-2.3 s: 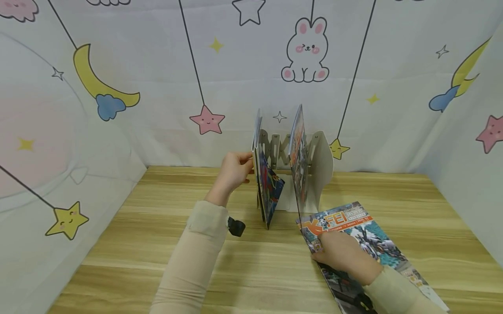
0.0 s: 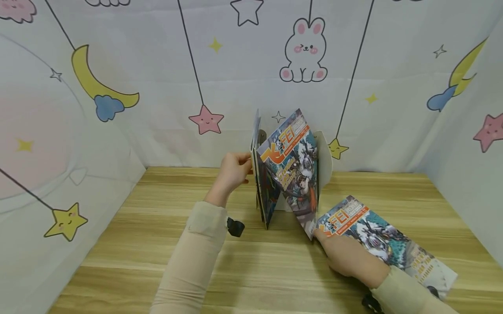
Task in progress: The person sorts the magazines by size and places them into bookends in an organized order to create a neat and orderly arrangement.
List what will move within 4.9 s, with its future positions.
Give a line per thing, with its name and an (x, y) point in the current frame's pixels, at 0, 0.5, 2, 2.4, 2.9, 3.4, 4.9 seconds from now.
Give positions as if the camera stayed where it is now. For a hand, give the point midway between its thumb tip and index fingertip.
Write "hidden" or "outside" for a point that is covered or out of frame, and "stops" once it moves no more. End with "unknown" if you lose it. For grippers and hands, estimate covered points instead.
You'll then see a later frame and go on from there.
magazine with orange title and purple back cover: (384, 252) (387, 247) (393, 229) (396, 228) (399, 228) (403, 226) (379, 209)
magazine with orange title and purple back cover: (294, 171) (296, 170) (290, 181) stops
right hand: (315, 242) (317, 234) (345, 235) (350, 229) (352, 228) (361, 223) (379, 199)

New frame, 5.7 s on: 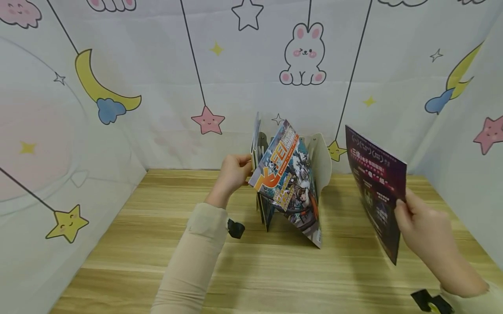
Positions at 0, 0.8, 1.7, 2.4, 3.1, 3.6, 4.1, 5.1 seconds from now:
magazine with orange title and purple back cover: (378, 190) (372, 184) (389, 163) (406, 139) (409, 122) (419, 124) (388, 141) (333, 167)
left hand: (252, 158) (252, 159) (252, 159) (252, 158) (253, 158) (268, 153) stops
right hand: (390, 192) (398, 189) (419, 179) (431, 164) (442, 157) (447, 160) (417, 167) (346, 185)

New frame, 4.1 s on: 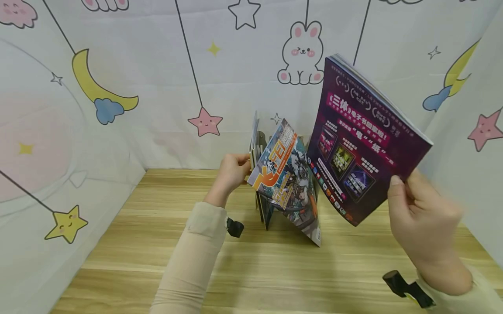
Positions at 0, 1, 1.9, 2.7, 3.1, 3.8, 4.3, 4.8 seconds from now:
magazine with orange title and purple back cover: (362, 143) (313, 170) (295, 172) (288, 173) (298, 169) (316, 174) (318, 172) hidden
magazine with orange title and purple back cover: (288, 182) (288, 182) (288, 182) (278, 171) (294, 168) (316, 176) (317, 173) hidden
right hand: (389, 167) (326, 187) (287, 196) (280, 206) (293, 200) (313, 200) (314, 194) unknown

